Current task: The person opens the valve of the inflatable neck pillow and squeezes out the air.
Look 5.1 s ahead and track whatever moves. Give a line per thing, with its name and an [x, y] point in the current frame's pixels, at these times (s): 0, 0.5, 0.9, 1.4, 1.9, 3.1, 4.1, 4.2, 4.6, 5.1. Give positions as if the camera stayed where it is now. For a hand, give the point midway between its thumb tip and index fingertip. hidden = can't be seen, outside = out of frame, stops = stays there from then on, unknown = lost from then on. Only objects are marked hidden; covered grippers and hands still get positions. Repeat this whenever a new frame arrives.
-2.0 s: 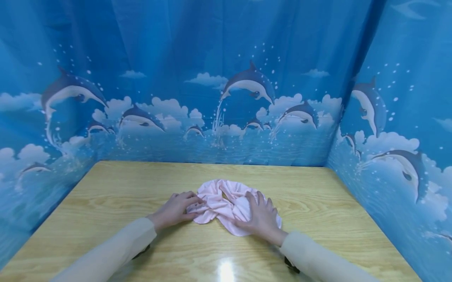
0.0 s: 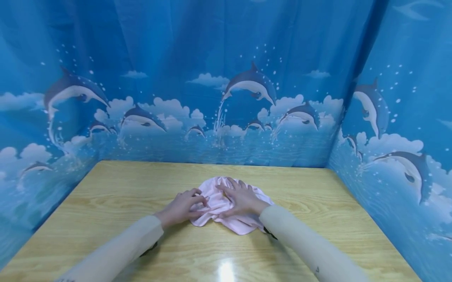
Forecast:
left hand: [205, 211] [205, 211] [205, 212] [205, 212] [205, 212] [204, 211] [207, 211] [207, 211] [202, 212] [192, 208]
right hand: [217, 200] [218, 203] [218, 202] [212, 200] [212, 202] [218, 201] [239, 203] [240, 203] [241, 204] [246, 206]

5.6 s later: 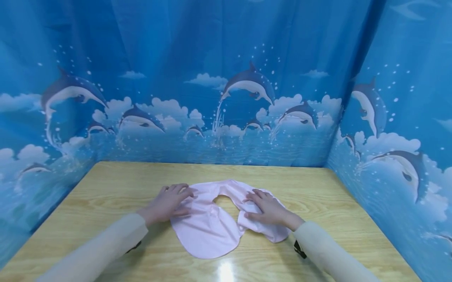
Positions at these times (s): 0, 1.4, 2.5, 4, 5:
right hand: [245, 207] [245, 210] [260, 198] [248, 198] [239, 209]

